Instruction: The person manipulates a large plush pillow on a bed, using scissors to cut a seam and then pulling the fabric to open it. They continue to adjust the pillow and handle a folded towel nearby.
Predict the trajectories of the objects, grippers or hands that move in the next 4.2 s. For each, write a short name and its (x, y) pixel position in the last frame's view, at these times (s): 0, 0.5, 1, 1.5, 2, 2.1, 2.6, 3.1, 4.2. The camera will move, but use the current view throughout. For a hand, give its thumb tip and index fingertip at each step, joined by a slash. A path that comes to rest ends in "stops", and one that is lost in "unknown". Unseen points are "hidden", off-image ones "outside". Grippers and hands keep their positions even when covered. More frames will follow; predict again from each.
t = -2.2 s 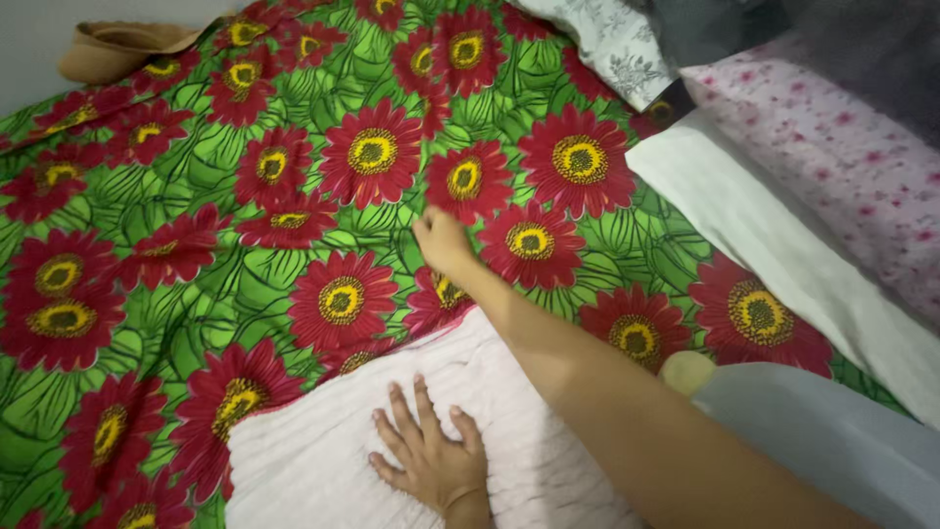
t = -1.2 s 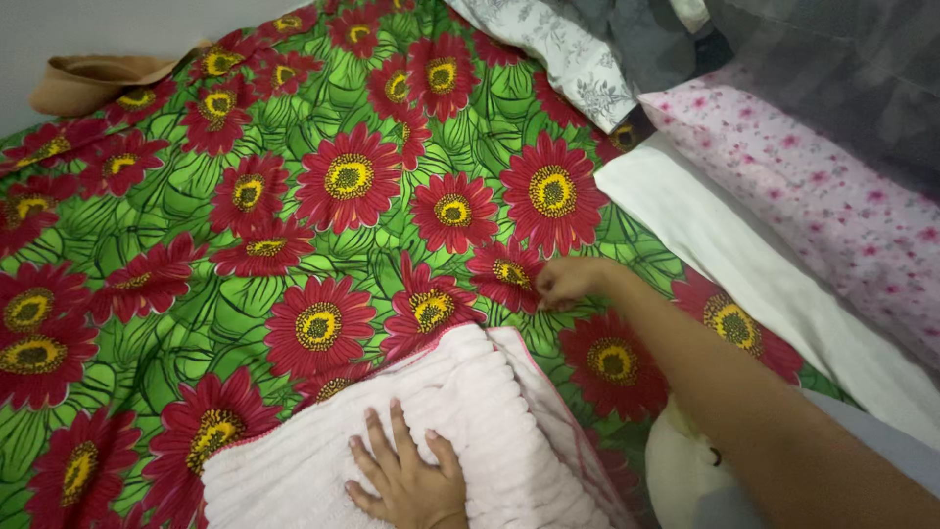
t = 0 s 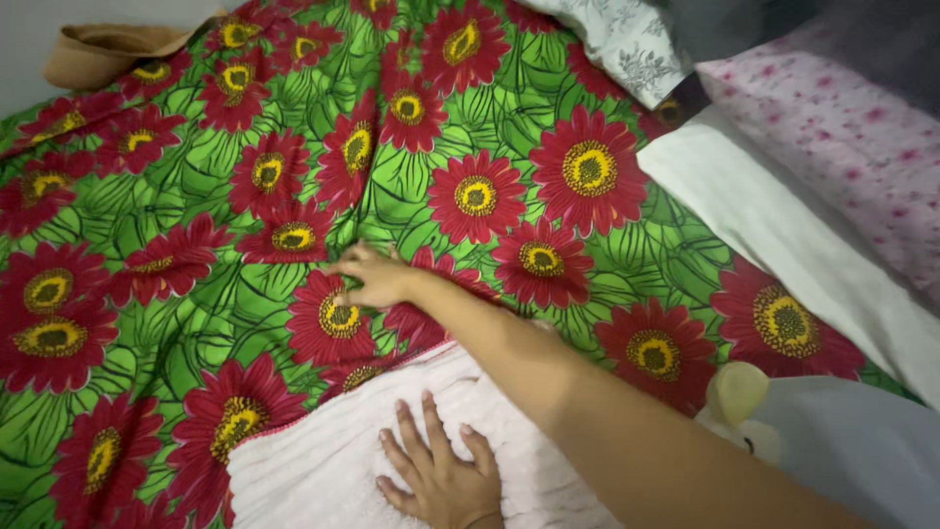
light blue penguin plush pillow: (837, 441) (837, 441) (837, 441) (837, 441) outside outside outside hidden hidden
left hand: (463, 424)/(423, 396) (464, 422)/(426, 394) (473, 380)/(445, 353) (483, 326)/(451, 324) (747, 471)/(675, 454) (741, 492)/(703, 491) outside/(758, 502) unknown
right hand: (336, 302)/(321, 270) (544, 234)/(559, 183) (778, 226)/(738, 188) outside outside outside outside unknown

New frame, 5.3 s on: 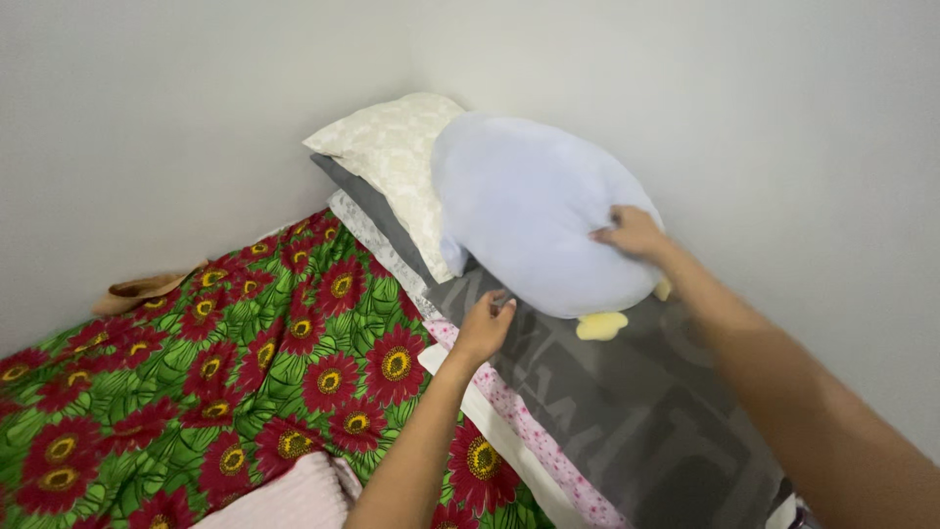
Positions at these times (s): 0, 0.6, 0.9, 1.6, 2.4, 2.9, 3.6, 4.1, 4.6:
light blue penguin plush pillow: (543, 216) (604, 129) (559, 197) (565, 209) (582, 218) stops
left hand: (513, 303)/(502, 293) (519, 312)/(505, 302) (521, 318)/(506, 307) (501, 313)/(495, 310) (434, 384)/(420, 370) outside/(330, 497) outside outside outside
right hand: (594, 238)/(612, 224) outside (637, 161)/(663, 140) (662, 187)/(674, 182) (559, 263)/(566, 242) (509, 399)/(515, 377) outside outside outside

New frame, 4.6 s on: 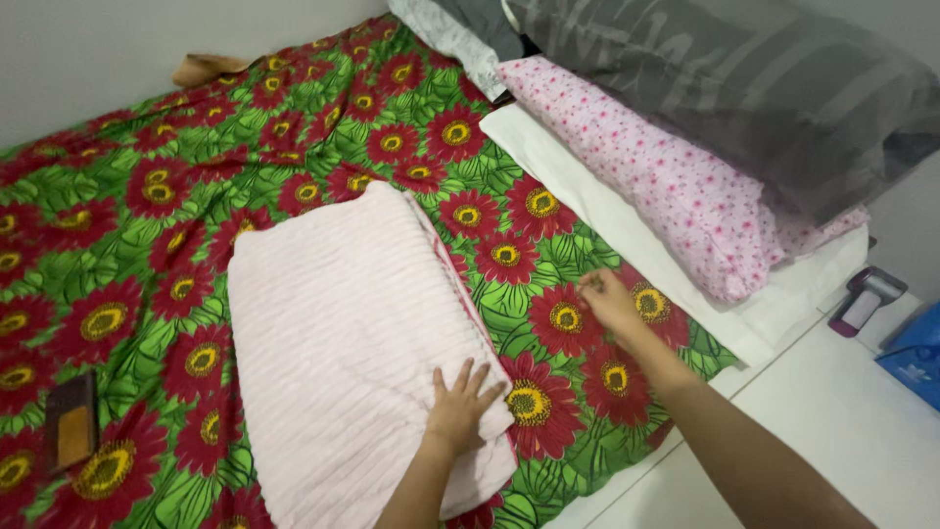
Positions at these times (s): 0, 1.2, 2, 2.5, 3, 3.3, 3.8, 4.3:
pale pink ribbed towel: (360, 353) (382, 349) (412, 309) (488, 268) (663, 161) (722, 46) (626, 14) (607, 101)
left hand: (483, 447)/(503, 379) (264, 316)/(297, 277) (285, 308)/(302, 272) (261, 151)/(327, 103) outside unknown
right hand: (581, 287)/(582, 282) (449, 415)/(444, 364) (492, 336)/(475, 319) (640, 215)/(615, 202) outside outside (928, 39)/(939, 8) outside

